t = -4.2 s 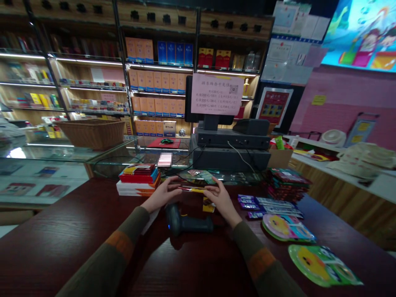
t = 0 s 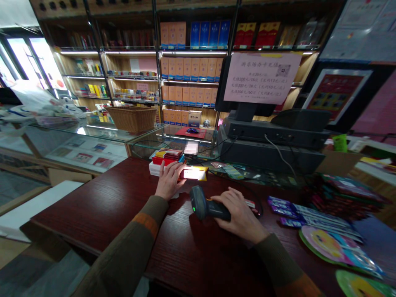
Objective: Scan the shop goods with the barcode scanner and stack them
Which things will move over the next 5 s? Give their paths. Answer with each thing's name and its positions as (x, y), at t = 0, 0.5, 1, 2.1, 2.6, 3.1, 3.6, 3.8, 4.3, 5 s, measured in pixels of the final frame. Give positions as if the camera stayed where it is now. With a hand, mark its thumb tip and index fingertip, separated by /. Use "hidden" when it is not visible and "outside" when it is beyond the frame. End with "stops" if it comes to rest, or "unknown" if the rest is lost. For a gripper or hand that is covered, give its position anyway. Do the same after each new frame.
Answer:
yellow and dark red snack packet: (194, 173) (194, 172) (194, 172) (200, 175) (201, 172) (194, 159) (174, 150) (171, 151) stops
left hand: (185, 178)/(186, 165) (184, 178)/(185, 164) (184, 177)/(185, 164) (189, 178)/(192, 166) (189, 176)/(188, 160) (180, 166)/(178, 153) (163, 157)/(162, 147) (158, 158)/(158, 148) (155, 159)/(156, 150) (155, 162)/(156, 152)
right hand: (218, 214)/(212, 201) (220, 218)/(211, 199) (216, 225)/(211, 201) (213, 184)/(213, 172) (212, 182)/(214, 171) (204, 170)/(204, 158) (187, 163)/(187, 150) (182, 164)/(182, 152) (178, 167)/(177, 153) (178, 167)/(177, 153)

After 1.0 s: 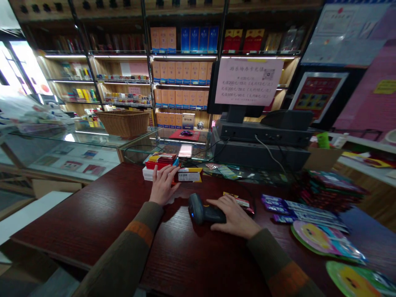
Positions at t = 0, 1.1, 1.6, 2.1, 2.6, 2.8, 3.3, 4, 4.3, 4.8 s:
yellow and dark red snack packet: (188, 175) (195, 178) (196, 175) (188, 162) (167, 154) (164, 155) stops
left hand: (179, 181)/(179, 167) (184, 181)/(186, 169) (183, 179)/(182, 164) (174, 169)/(171, 157) (157, 161)/(156, 151) (151, 163)/(152, 152) (148, 164)/(150, 155) (149, 167)/(149, 157) (149, 167)/(149, 157) (147, 166)/(146, 156)
right hand: (212, 228)/(207, 203) (207, 186)/(208, 174) (206, 184)/(208, 173) (198, 173)/(198, 161) (181, 166)/(181, 154) (177, 168)/(176, 155) (172, 171)/(171, 157) (172, 171)/(170, 157) (173, 170)/(171, 157) (175, 171)/(174, 156)

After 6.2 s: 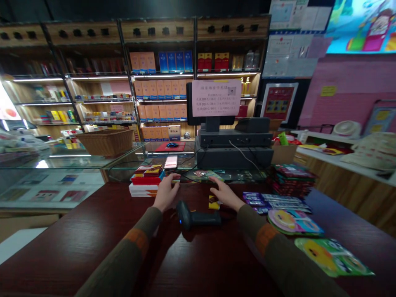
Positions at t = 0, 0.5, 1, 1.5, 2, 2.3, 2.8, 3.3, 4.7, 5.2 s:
yellow and dark red snack packet: (215, 204) (215, 204) (215, 204) (222, 202) (221, 200) (216, 194) (199, 184) (190, 182) (185, 185) (179, 184)
left hand: (178, 182)/(180, 177) (198, 188)/(200, 182) (207, 203)/(212, 190) (210, 211)/(216, 192) (209, 206)/(216, 187) unknown
right hand: (212, 189)/(207, 177) (229, 194)/(224, 182) (233, 207)/(229, 190) (233, 210)/(230, 191) (233, 212)/(227, 191) (227, 204)/(225, 184) (213, 186)/(218, 176) (203, 184)/(202, 180) (197, 191)/(199, 181) (192, 195)/(193, 181)

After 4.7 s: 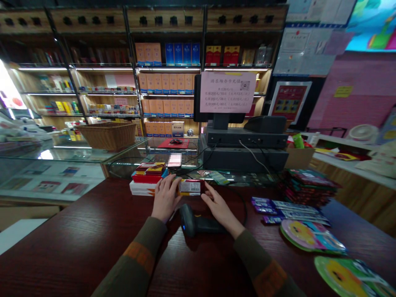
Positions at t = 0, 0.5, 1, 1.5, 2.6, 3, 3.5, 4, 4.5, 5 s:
yellow and dark red snack packet: (191, 187) (183, 186) (174, 185) (174, 186) (173, 186) (173, 186) (177, 186) (185, 190) (184, 190) (179, 180)
black handheld barcode scanner: (200, 224) (200, 224) (200, 224) (201, 222) (203, 216) (202, 222) stops
left hand: (179, 193)/(181, 179) (172, 193)/(175, 177) (164, 193)/(166, 176) (164, 194)/(166, 177) (164, 193)/(165, 178) (163, 194)/(165, 178) (167, 193)/(168, 178) (173, 195)/(176, 181) (171, 195)/(175, 179) (167, 186)/(164, 171)
right hand: (202, 194)/(204, 182) (197, 199)/(198, 183) (201, 233)/(198, 195) (208, 233)/(198, 216) (210, 227)/(200, 210) (208, 234)/(197, 214) (204, 204)/(200, 192) (198, 197)/(197, 183) (196, 197)/(196, 183) (191, 189)/(191, 174)

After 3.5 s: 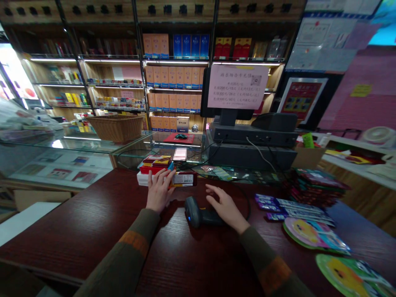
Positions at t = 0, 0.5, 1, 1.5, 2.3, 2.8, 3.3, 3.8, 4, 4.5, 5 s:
yellow and dark red snack packet: (183, 179) (190, 183) (189, 183) (185, 173) (162, 155) (156, 158) stops
left hand: (173, 185)/(175, 170) (179, 187)/(183, 174) (177, 187)/(181, 172) (173, 178)/(171, 163) (149, 163)/(148, 149) (143, 167)/(143, 155) (142, 170)/(143, 159) (142, 171)/(143, 159) (142, 171)/(143, 160) (142, 171)/(139, 159) (144, 169)/(143, 157)
right hand: (209, 197)/(205, 186) (203, 191)/(202, 177) (201, 191)/(201, 177) (197, 182)/(197, 169) (175, 163)/(175, 150) (169, 167)/(166, 153) (169, 171)/(167, 157) (169, 173)/(167, 159) (169, 173)/(167, 159) (170, 172)/(167, 157) (168, 173)/(164, 156)

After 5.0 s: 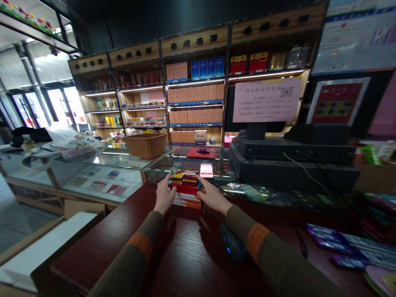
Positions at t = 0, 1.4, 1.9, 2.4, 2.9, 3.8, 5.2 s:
bunch of purple and blue stick packets: (357, 248) (357, 248) (357, 248) (357, 248) (357, 248) (340, 241) (355, 254)
left hand: (174, 186)/(172, 174) (184, 186)/(185, 172) (219, 195)/(223, 186) (253, 211)/(256, 204) (286, 228)/(287, 217) (328, 243)/(320, 222) (373, 272)/(372, 257)
right hand: (199, 192)/(194, 174) (213, 196)/(206, 178) (243, 210)/(235, 190) (285, 222)/(275, 201) (325, 230)/(312, 209) (351, 236)/(325, 219) (381, 254)/(349, 238)

